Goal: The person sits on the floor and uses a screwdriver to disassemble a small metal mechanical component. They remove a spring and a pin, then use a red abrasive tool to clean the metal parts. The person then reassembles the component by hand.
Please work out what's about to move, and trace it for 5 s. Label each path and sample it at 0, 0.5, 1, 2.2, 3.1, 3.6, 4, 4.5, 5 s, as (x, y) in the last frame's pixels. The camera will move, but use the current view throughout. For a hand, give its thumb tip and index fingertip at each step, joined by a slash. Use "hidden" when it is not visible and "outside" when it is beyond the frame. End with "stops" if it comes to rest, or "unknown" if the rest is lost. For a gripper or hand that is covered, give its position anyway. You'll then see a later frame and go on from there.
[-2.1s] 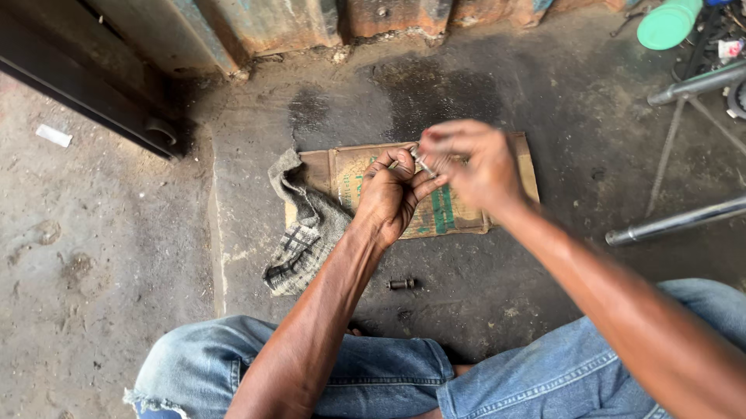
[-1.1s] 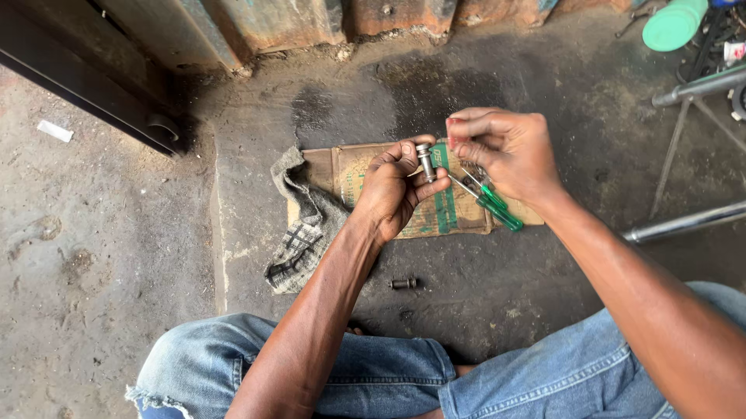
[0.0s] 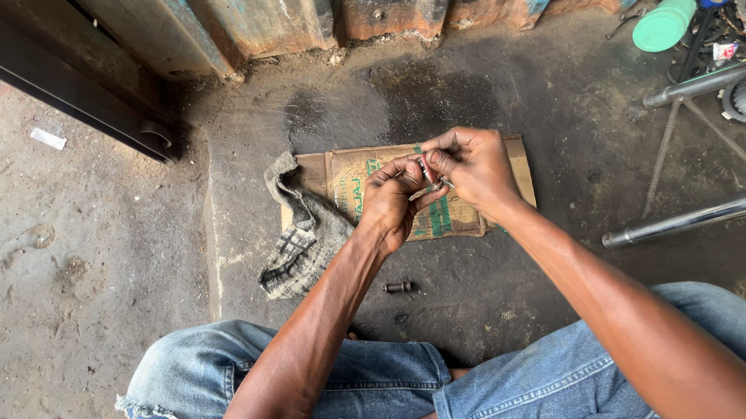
small cylindrical metal pin: (428, 172) (429, 175) (424, 172) (427, 171) (424, 174) (417, 171) (429, 168) (393, 182) (403, 175)
red abrasive piece: (430, 168) (432, 160) (427, 160) (430, 153) (424, 160) (420, 162) (444, 146) (453, 142) (463, 137)
left hand: (417, 165)/(424, 166) (414, 167)/(422, 160) (410, 163)/(418, 158) (409, 163)/(415, 163) (408, 165)/(418, 158) (406, 165)/(408, 165) (414, 163)/(422, 160) (393, 143)/(399, 152) (386, 152)/(405, 145)
right hand: (428, 155)/(423, 149) (432, 152)/(429, 155) (428, 151)/(425, 153) (428, 146)/(431, 147) (423, 147)/(420, 148) (421, 146)/(423, 152) (445, 128)/(439, 129) (435, 148)/(426, 137) (425, 141)/(423, 128)

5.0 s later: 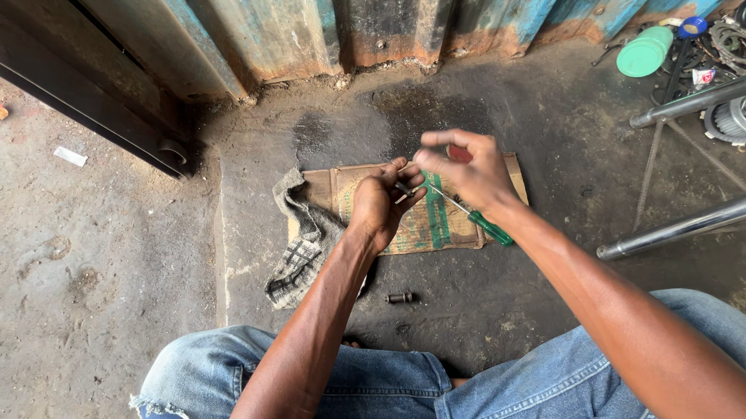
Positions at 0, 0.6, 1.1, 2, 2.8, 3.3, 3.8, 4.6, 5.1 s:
small cylindrical metal pin: (404, 189) (407, 181) (414, 183) hidden (413, 178) (420, 182) (427, 186) hidden hidden
red abrasive piece: (459, 152) (418, 188) (422, 187) (421, 178) (426, 178) (426, 187) (430, 173) (426, 180) (427, 179)
left hand: (389, 167)/(406, 161) (392, 166)/(404, 163) (406, 174)/(410, 170) (404, 170)/(409, 174) (400, 166)/(403, 169) (407, 173)/(407, 176) stops
right hand: (425, 156)/(423, 144) (418, 179)/(418, 178) (422, 168)/(426, 175) (422, 163)/(429, 169) (427, 160)/(436, 165) (421, 171)/(430, 176) (428, 160)/(437, 166) (426, 166)/(433, 173) (427, 164)/(435, 171)

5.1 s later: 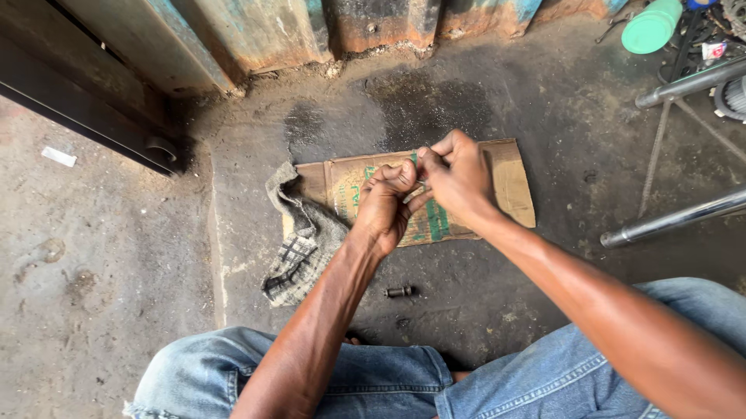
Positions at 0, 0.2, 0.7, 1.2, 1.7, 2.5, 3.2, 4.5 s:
small cylindrical metal pin: hidden hidden (404, 160) (415, 162) (423, 166) (425, 179) hidden hidden
red abrasive piece: (422, 171) (422, 178) (429, 150) (438, 146) (431, 168) (431, 172) (415, 185) (428, 173)
left hand: (406, 166)/(407, 169) (407, 163)/(409, 169) (390, 160)/(394, 159) (423, 176)/(410, 141) (440, 193)/(421, 141) (435, 191)/(426, 153) (424, 192)/(415, 155) (432, 195)/(412, 156)
right hand: (422, 155)/(430, 162) (423, 154)/(433, 161) (431, 144)/(429, 139) (438, 140)/(432, 139) (432, 156)/(428, 161) (434, 156)/(428, 160) (422, 173)/(423, 154) (426, 159)/(422, 147)

